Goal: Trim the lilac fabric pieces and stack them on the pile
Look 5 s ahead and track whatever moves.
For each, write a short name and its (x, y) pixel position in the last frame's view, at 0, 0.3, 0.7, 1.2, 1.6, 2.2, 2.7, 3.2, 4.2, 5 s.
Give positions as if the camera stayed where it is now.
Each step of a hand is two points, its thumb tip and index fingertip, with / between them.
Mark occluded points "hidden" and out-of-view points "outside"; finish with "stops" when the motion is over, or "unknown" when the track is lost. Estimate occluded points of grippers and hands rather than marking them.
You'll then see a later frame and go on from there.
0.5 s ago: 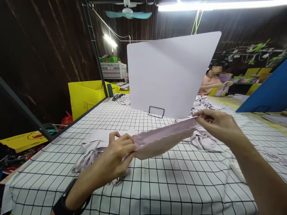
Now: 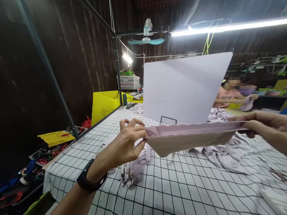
lilac fabric camisole with straps: (191, 139) (189, 141) (165, 157) (164, 188) (166, 193) (166, 187) (166, 187) (167, 188) (177, 165) (180, 164)
left hand: (144, 139)/(147, 144) (140, 133)/(143, 135) (135, 137)/(136, 140) (153, 153)/(155, 157) (176, 163)/(174, 162) (180, 157)/(181, 161) (179, 152)/(178, 155) (159, 166)/(163, 164) (192, 199)/(193, 195) (152, 172)/(158, 172)
right hand: (238, 122)/(236, 122) (237, 126)/(239, 125) (199, 156)/(196, 158) (187, 157)/(185, 159) (182, 161)/(179, 162) (183, 157)/(184, 161) (192, 148)/(191, 150) (173, 167)/(172, 167) (188, 147)/(190, 152) (200, 151)/(202, 156)

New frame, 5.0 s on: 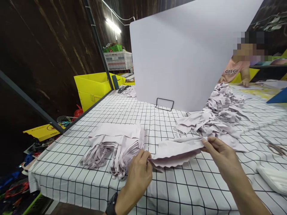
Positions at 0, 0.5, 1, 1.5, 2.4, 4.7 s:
lilac fabric camisole with straps: (176, 152) (176, 150) (177, 166) (181, 167) (204, 168) outside
left hand: (145, 162)/(151, 162) (145, 151)/(150, 151) (147, 143)/(151, 137) (163, 149)/(167, 146) (175, 154)/(166, 150) (155, 150)/(157, 149)
right hand: (200, 138)/(202, 142) (202, 143)/(201, 147) (207, 152)/(203, 152) (191, 153)/(191, 155) (246, 151)/(249, 163) unknown

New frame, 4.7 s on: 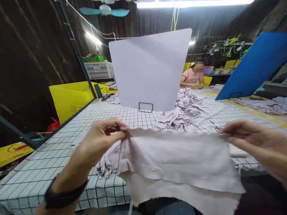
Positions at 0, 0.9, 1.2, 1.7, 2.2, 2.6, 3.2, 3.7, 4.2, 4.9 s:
lilac fabric camisole with straps: (178, 167) (161, 152) (160, 153) (160, 153) (155, 152) (155, 153) (154, 151) (157, 152) (157, 151) (158, 148)
left hand: (129, 132)/(130, 131) (174, 152)/(177, 146) (174, 155)/(174, 145) (146, 150)/(148, 140) (182, 153)/(183, 150) (185, 160)/(185, 148) (181, 157)/(183, 149) (184, 169)/(190, 167) (182, 185)/(183, 182) (184, 181)/(180, 181)

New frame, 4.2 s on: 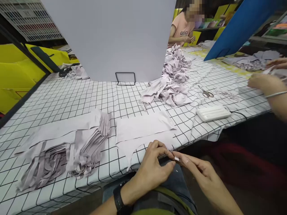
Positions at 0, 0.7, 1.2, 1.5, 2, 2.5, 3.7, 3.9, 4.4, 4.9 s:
small orange-handled thread snips: hidden hidden (177, 152) (173, 144) (169, 137) (170, 137) hidden hidden hidden hidden
left hand: (173, 163)/(175, 160) (178, 165)/(173, 164) (157, 133)/(159, 134) (159, 130)/(160, 134) (159, 129)/(160, 134) (159, 131)/(160, 136) (158, 132)/(158, 134) (146, 137)/(149, 128) (136, 149)/(136, 141) (136, 151)/(138, 143)
right hand: (180, 157)/(170, 152) (179, 161)/(168, 156) (167, 137)/(166, 146) (163, 130)/(167, 141) (162, 125)/(164, 133) (161, 127)/(168, 135) (163, 135)/(168, 142) (169, 157)/(171, 163) (131, 174)/(132, 175) (136, 177)/(137, 181)

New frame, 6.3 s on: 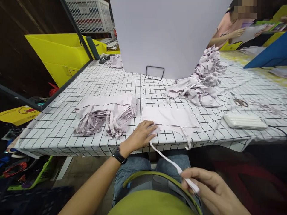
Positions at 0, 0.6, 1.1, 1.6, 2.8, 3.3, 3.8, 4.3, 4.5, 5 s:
lilac fabric camisole with straps: (168, 121) (167, 116) (169, 113) (168, 112) (166, 114) (165, 114) (166, 114) stops
small orange-handled thread snips: hidden hidden hidden (169, 135) (165, 127) (165, 127) (167, 128) (168, 129) stops
left hand: (155, 135)/(159, 128) (165, 146)/(169, 147) (160, 140)/(161, 143) (157, 123)/(159, 124) (158, 120)/(159, 125) (159, 121)/(159, 127) stops

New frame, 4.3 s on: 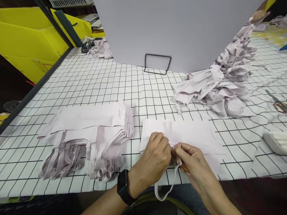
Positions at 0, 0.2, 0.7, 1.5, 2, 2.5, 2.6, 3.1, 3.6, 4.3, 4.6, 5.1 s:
lilac fabric camisole with straps: (180, 142) (181, 143) (184, 142) (191, 150) hidden hidden hidden outside (46, 140) stops
lilac fabric camisole with straps: (197, 85) (197, 85) (197, 85) (197, 85) (197, 85) (197, 85) (197, 85) (197, 85) (197, 85) (224, 102) (206, 136) (175, 128)
left hand: (167, 149)/(167, 157) (167, 149)/(168, 157) (167, 150)/(167, 157) (147, 125)/(150, 121) (143, 138)/(145, 138) unknown
right hand: (169, 149)/(180, 159) (169, 149)/(180, 159) (169, 150)/(178, 162) (208, 125)/(213, 128) unknown

